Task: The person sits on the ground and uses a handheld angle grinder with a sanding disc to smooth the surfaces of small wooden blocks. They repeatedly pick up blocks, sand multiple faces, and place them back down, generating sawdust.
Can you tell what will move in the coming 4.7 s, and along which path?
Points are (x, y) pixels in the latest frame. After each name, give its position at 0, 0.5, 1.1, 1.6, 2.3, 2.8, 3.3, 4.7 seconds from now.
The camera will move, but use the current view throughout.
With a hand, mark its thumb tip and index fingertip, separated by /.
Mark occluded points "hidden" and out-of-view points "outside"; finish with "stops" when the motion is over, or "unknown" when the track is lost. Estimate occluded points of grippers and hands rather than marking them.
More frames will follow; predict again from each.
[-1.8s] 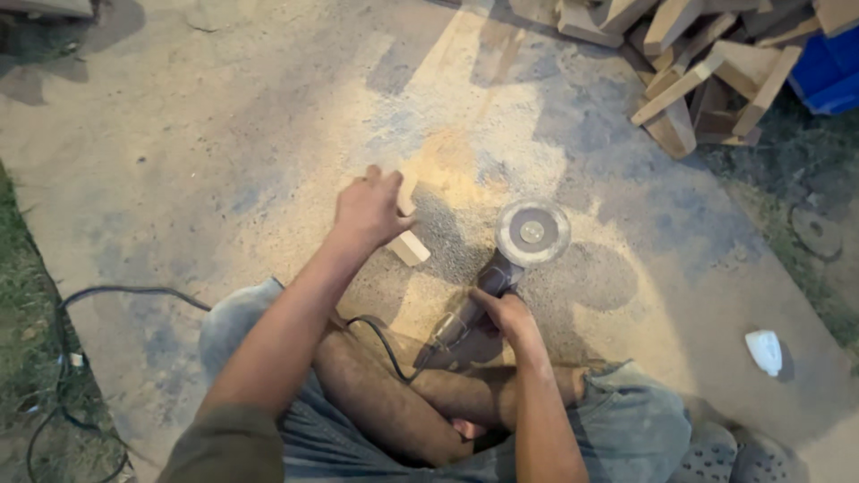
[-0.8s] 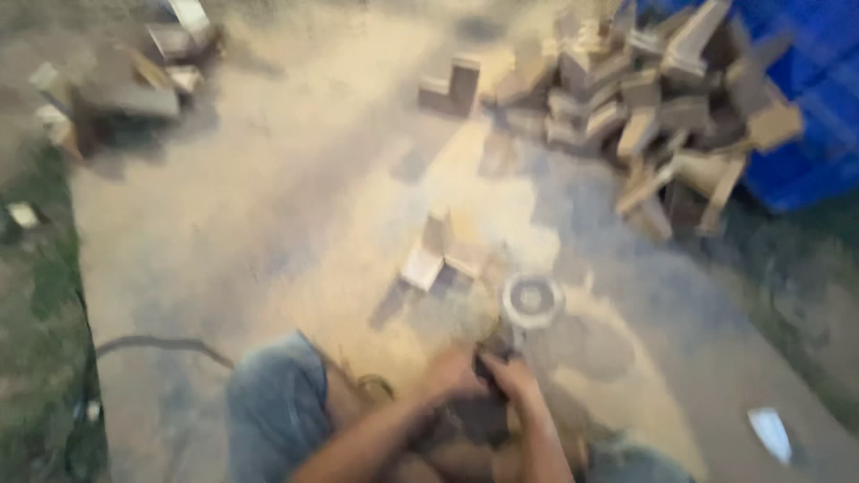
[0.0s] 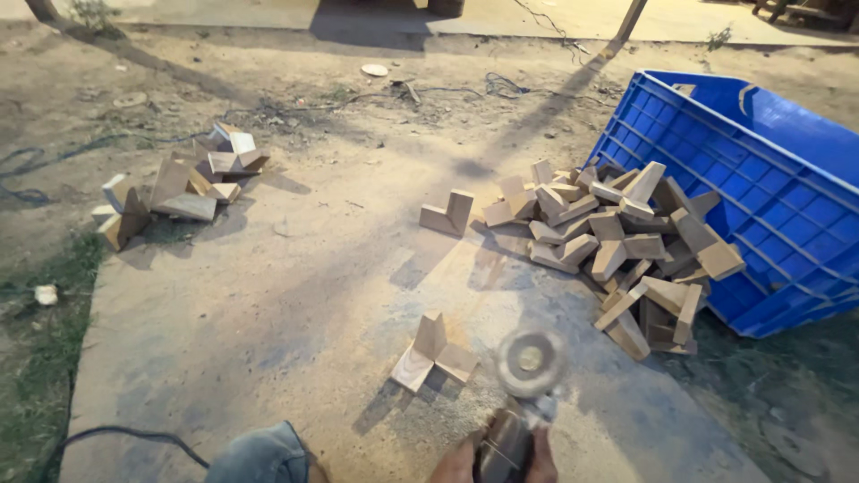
three-armed wooden corner block: (431, 356) (431, 356) (431, 356) (431, 356) (438, 359) (438, 388) (439, 397) (448, 394)
angle grinder with red sanding disc: (517, 416) (538, 433) (542, 453) (539, 467) (527, 481) (493, 432) (484, 405) (492, 458)
right hand: (544, 426)/(509, 410) (545, 436)/(524, 420) (528, 451)/(532, 437) (557, 476)/(529, 452) (526, 472)/(519, 457) (482, 425)/(493, 413) (472, 396)/(477, 394) (482, 450)/(483, 446)

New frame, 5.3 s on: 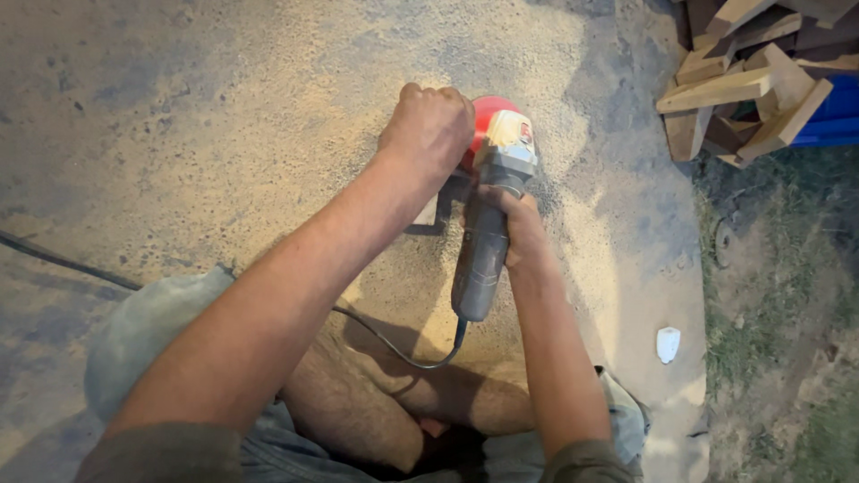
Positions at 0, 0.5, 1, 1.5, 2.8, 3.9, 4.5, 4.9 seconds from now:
three-armed wooden corner block: (435, 177) (438, 170) (438, 170) (438, 165) (437, 155) (447, 155) (449, 153) (444, 145)
angle grinder with red sanding disc: (491, 208) (510, 231) (496, 247) (493, 244) (478, 249) (481, 272) (498, 287) (495, 246)
left hand: (446, 123)/(440, 119) (441, 120)/(440, 126) (427, 125)/(434, 119) (422, 131)/(434, 118) (413, 186)/(417, 170) (440, 192)/(448, 176) (449, 179)/(455, 164) (448, 184)/(455, 170)
right hand: (484, 190)/(481, 181) (500, 217)/(499, 204) (488, 237)/(485, 220) (484, 236)/(488, 219) (470, 236)/(467, 229) (468, 262)/(469, 251) (491, 273)/(489, 262) (488, 235)/(488, 221)

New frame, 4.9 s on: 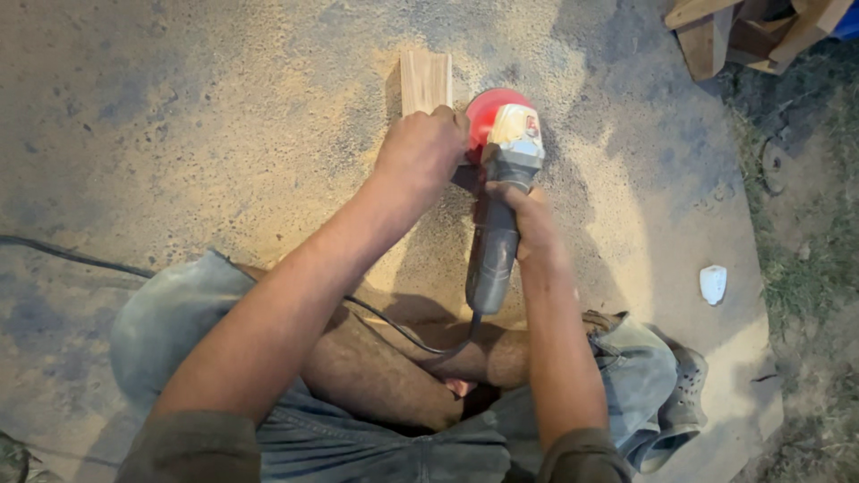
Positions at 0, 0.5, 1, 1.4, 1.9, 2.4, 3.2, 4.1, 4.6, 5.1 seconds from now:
three-armed wooden corner block: (429, 105) (433, 105) (448, 116) (437, 107) (426, 100) (409, 113) (412, 114) (411, 112) stops
angle grinder with red sanding disc: (501, 201) (503, 225) (534, 236) (500, 232) (530, 252) (500, 215) (478, 199) (473, 234) (486, 194) (477, 199)
left hand: (441, 144)/(446, 129) (445, 141)/(449, 125) (439, 141)/(446, 123) (437, 147)/(446, 124) (449, 152)/(432, 123) (417, 145)/(425, 133) (418, 150)/(428, 137) (407, 146)/(418, 127) (406, 148)/(421, 127) (409, 147)/(426, 128)
right hand: (491, 191)/(491, 177) (497, 213)/(492, 200) (527, 215)/(523, 207) (494, 223)/(491, 208) (527, 232)/(520, 227) (484, 213)/(493, 198) (455, 195)/(465, 182) (454, 235)/(458, 220) (469, 192)/(469, 177) (456, 192)/(465, 179)

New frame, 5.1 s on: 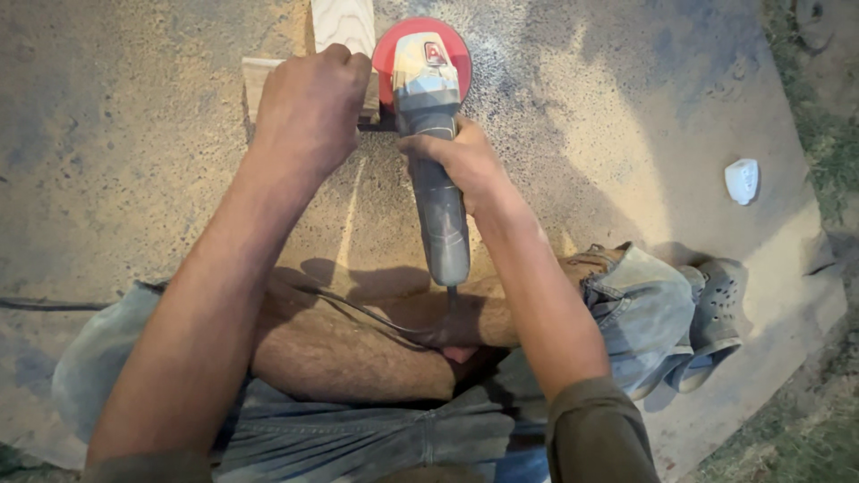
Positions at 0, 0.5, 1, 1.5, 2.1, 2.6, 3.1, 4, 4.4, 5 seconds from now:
three-armed wooden corner block: (329, 60) (327, 59) (326, 59) (337, 113) (342, 101) (343, 106) (345, 108) (343, 106) (344, 103) (318, 93)
angle grinder with red sanding disc: (432, 148) (433, 176) (438, 205) (463, 163) (429, 128) (428, 135) (431, 176) (429, 147) (433, 187) (523, 175)
left hand: (337, 109)/(349, 82) (341, 102)/(345, 77) (356, 98)/(341, 69) (343, 89)/(331, 60) (334, 75)/(331, 29) (330, 79)/(346, 32) (330, 75)/(335, 57) (334, 75)/(340, 41) (325, 75)/(333, 45) (378, 158)/(315, 115)
right hand: (404, 147)/(415, 128) (405, 181)/(413, 163) (415, 207)/(419, 186) (439, 168)/(447, 153) (410, 125)/(405, 110) (411, 134)/(404, 116) (412, 184)/(413, 161) (408, 151)/(405, 133) (413, 194)/(417, 173) (507, 172)/(503, 144)

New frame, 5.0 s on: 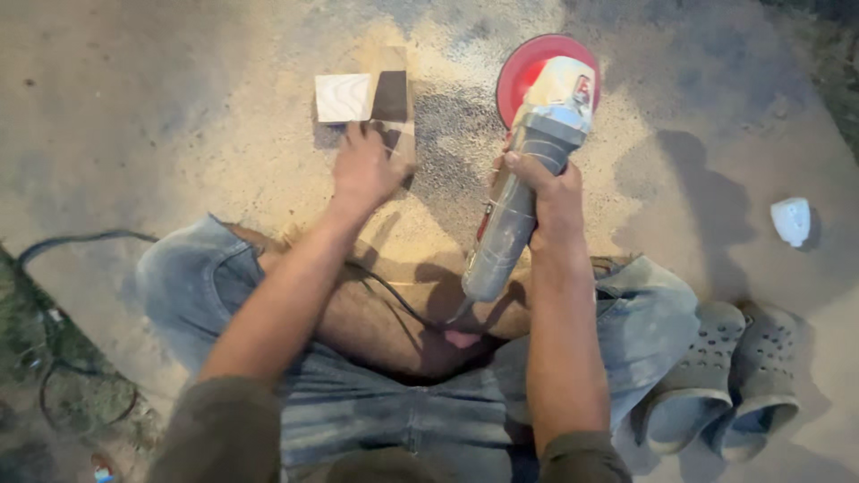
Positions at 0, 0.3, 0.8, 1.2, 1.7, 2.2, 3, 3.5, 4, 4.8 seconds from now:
three-armed wooden corner block: (376, 107) (374, 102) (400, 93) (441, 118) (464, 90) (479, 81) (476, 66) (484, 71) (486, 67) (491, 76)
angle grinder with red sanding disc: (529, 168) (553, 167) (568, 167) (587, 164) (582, 177) (525, 156) (510, 157) (536, 160) (511, 164) (598, 188)
left hand: (418, 165)/(372, 126) (429, 172)/(386, 129) (353, 109)/(355, 102) (408, 148)/(390, 120) (425, 129)/(427, 98) (458, 119)/(455, 93) (465, 112)/(453, 114) (464, 114)/(459, 106) (464, 113)/(453, 115) (450, 124)/(457, 102)
right hand: (511, 161)/(514, 142) (540, 153)/(539, 135) (566, 142)/(560, 123) (588, 143)/(583, 123) (586, 167)/(581, 141) (513, 149)/(509, 132) (491, 139)/(488, 131) (521, 139)/(518, 133) (495, 150)/(494, 141) (589, 168)/(580, 157)

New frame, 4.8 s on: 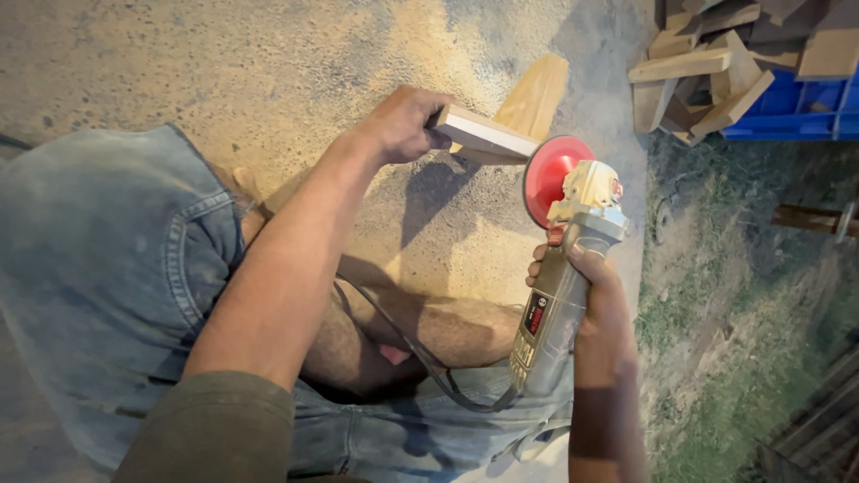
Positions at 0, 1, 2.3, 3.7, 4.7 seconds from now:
three-armed wooden corner block: (510, 123) (419, 92) (459, 74) (461, 74) (465, 99)
angle grinder with red sanding disc: (566, 266) (529, 263) (510, 219) (502, 215) (557, 280)
left hand: (453, 142)/(465, 124) (382, 129)/(374, 97) (422, 129)/(422, 110) (425, 127)/(429, 105) (423, 134)/(427, 109)
right hand: (573, 250)/(555, 232) (546, 249)/(532, 234) (507, 205)/(491, 186) (499, 197)/(484, 184) (566, 261)/(549, 249)

